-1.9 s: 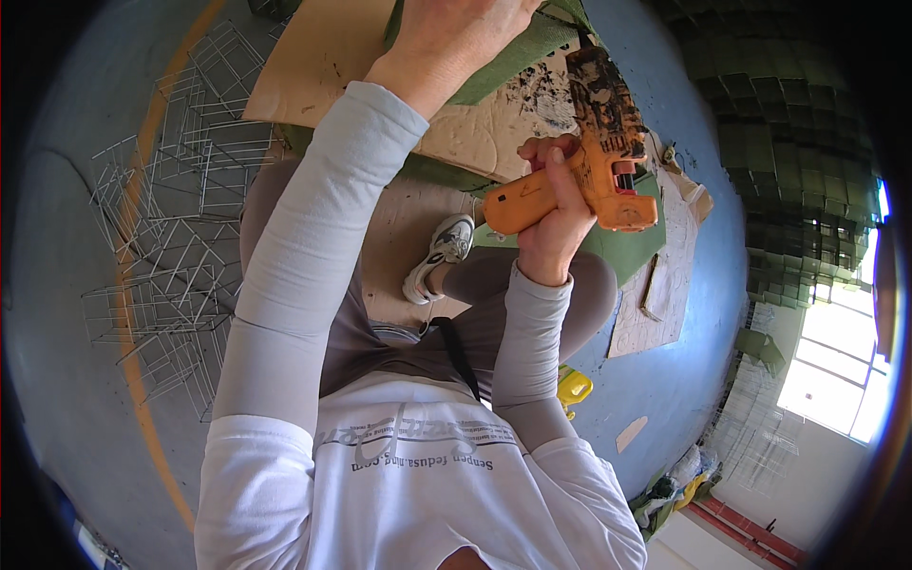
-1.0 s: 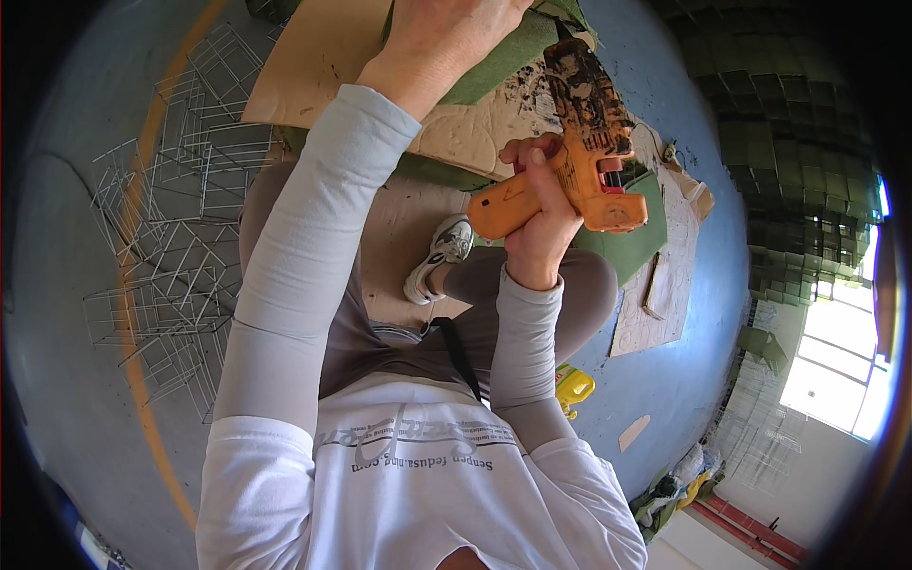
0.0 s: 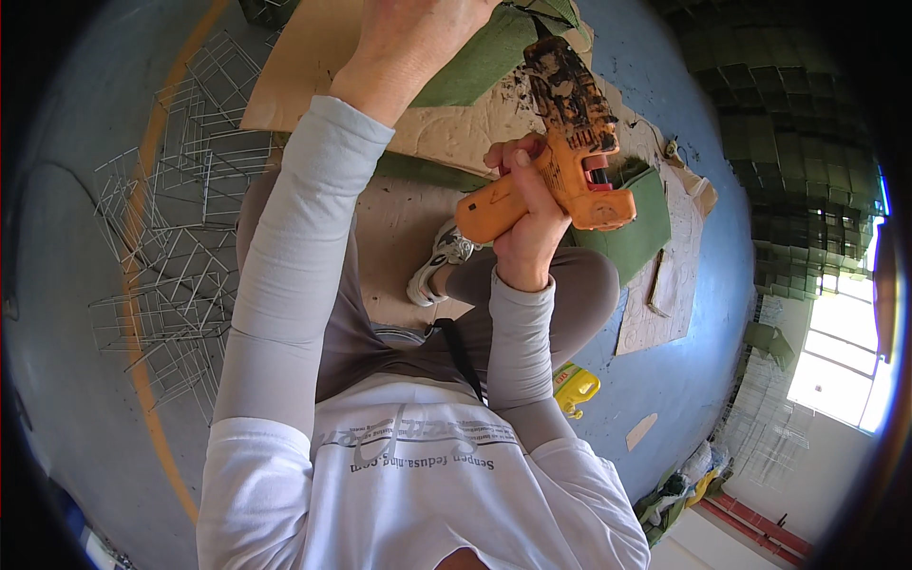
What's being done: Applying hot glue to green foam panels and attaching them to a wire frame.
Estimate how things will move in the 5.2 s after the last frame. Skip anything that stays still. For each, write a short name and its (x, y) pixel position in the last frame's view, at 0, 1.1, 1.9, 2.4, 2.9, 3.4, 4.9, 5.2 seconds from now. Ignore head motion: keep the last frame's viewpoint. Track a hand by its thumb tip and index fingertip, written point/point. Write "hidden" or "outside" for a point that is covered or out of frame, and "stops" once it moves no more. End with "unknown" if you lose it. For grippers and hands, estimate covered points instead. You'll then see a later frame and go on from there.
orange hot glue gun: (569, 152) (540, 147) (509, 139) (505, 144) (590, 145) (545, 131) (582, 152) (582, 152)
green fabric-covered wire frame box: (477, 51) (462, 41) (521, 28) (515, 30) (494, 5) (494, 5) outside outside
left hand: outside outside outside outside (458, 8)/outside (427, 29)/(445, 18) (493, 49)/(490, 64) (490, 51)/(488, 63)
right hand: (518, 155)/(529, 143) (485, 159)/(497, 142) (448, 158)/(460, 144) (448, 167)/(459, 152) (552, 145)/(569, 145) (532, 135)/(569, 117) (530, 60)/(527, 66) (526, 64)/(527, 70)

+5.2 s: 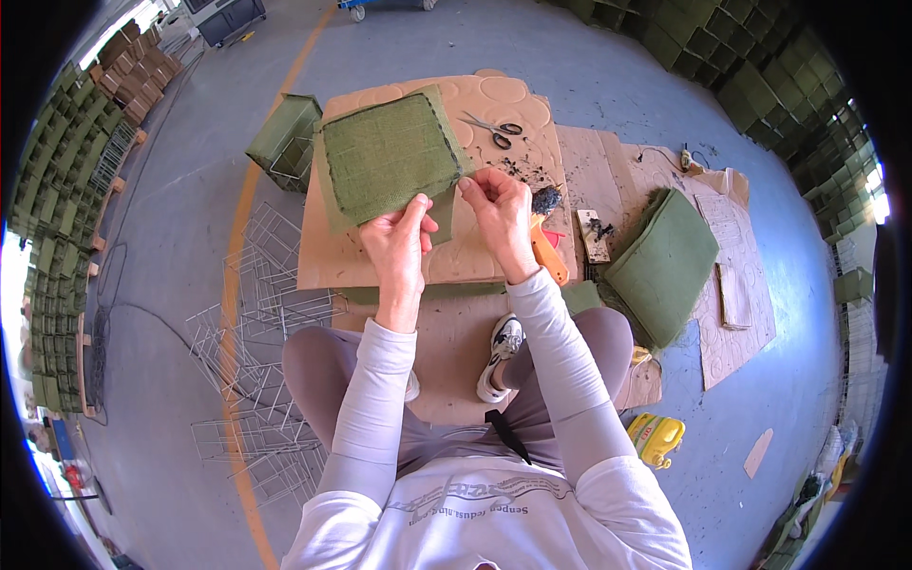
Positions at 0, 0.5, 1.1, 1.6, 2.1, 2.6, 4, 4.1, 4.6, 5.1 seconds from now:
left hand: (422, 194)/(428, 201) (419, 190)/(427, 197) (400, 189)/(412, 197) (404, 192)/(418, 202) (406, 188)/(419, 203) (400, 195)/(414, 209) (367, 202)/(384, 218) (369, 202)/(383, 217) (369, 206)/(382, 226) (360, 208)/(375, 222)
right hand: (463, 183)/(470, 186) (460, 178)/(464, 186) (432, 179)/(430, 192) (436, 183)/(435, 195) (418, 185)/(417, 198) (422, 187)/(420, 200) (389, 194)/(390, 207) stops

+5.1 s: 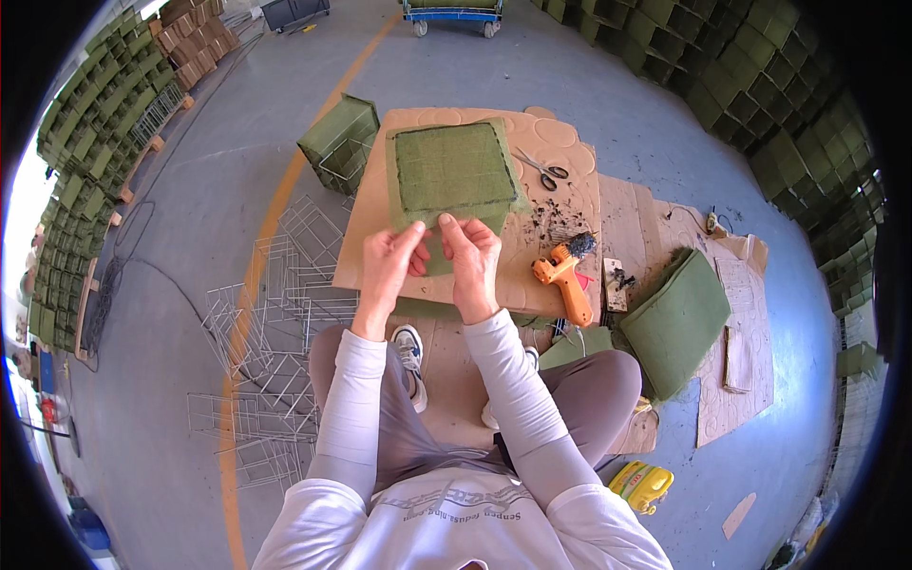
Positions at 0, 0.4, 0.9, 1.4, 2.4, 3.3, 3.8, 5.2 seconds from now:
left hand: (419, 222)/(430, 238) (416, 220)/(425, 237) (417, 218)/(425, 238) (421, 220)/(430, 235) (390, 176)/(387, 215) (390, 163)/(400, 177) (388, 150)/(403, 178) (410, 126)/(413, 121)
right hand: (446, 216)/(445, 230) (430, 220)/(431, 232) (434, 219)/(432, 231) (456, 214)/(452, 230) (516, 170)/(501, 185) (507, 148)/(490, 158) (517, 142)/(501, 154) (526, 124)/(506, 116)

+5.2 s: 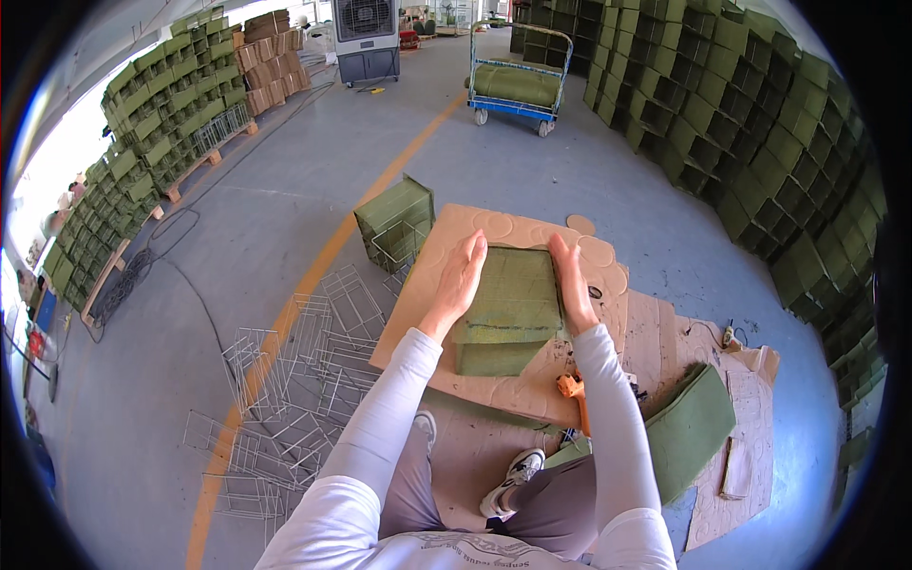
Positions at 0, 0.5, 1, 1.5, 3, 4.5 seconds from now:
orange hot glue gun: (576, 390) (576, 390) (576, 390) (576, 390) (642, 370) (627, 347)
green fabric-covered wire frame box: (509, 302) (507, 297) (525, 310) (532, 306) (526, 303) hidden
left hand: (478, 241)/(477, 232) (472, 268)/(468, 254) (501, 281)/(480, 253) (520, 298)/(496, 259) (534, 334)/(517, 285) unknown
right hand: (576, 253)/(558, 240) (565, 299)/(555, 289) (622, 312)/(610, 287) (589, 385)/(593, 382) (634, 383)/(617, 379) (620, 348)/(606, 357)

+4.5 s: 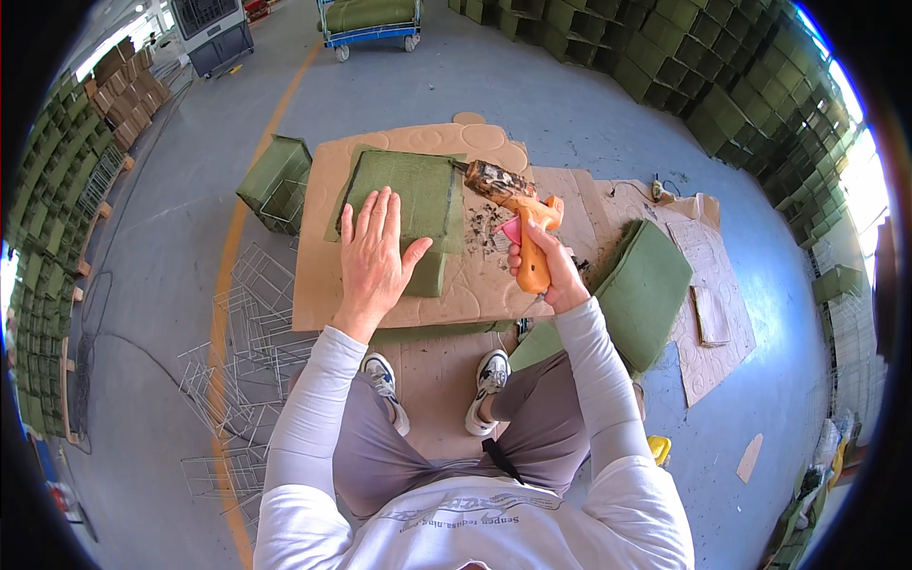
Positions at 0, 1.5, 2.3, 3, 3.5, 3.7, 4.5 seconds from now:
orange hot glue gun: (529, 214) (531, 250) (540, 277) (514, 289) (505, 288) (515, 281) (549, 274)
green fabric-covered wire frame box: hidden (411, 208) (413, 207) (409, 190) (417, 192) (415, 194) (407, 202)
right hand: (531, 220)/(519, 235) (536, 262)/(526, 275) (548, 294)/(539, 302) (513, 308)/(498, 313) (506, 305)/(486, 310) (515, 294)/(496, 300) (552, 291)/(532, 299)

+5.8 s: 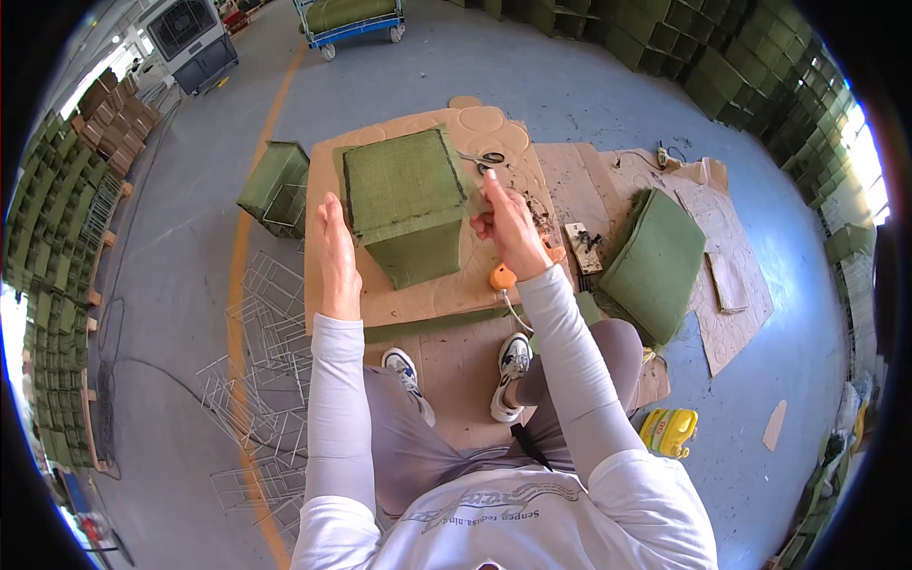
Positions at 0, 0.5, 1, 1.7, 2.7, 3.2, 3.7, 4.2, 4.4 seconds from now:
left hand: (329, 197)/(336, 198) (332, 203)/(338, 200) (326, 200)/(338, 201) (322, 187)/(336, 185) (337, 177)/(342, 176) unknown
right hand: (495, 176)/(478, 203) (466, 188)/(453, 205) (474, 164)/(456, 190) (466, 162)/(451, 185) (475, 152)/(471, 158) (447, 144)/(441, 138) (463, 134)/(454, 146) (440, 128)/(430, 139) (465, 151)/(453, 176)

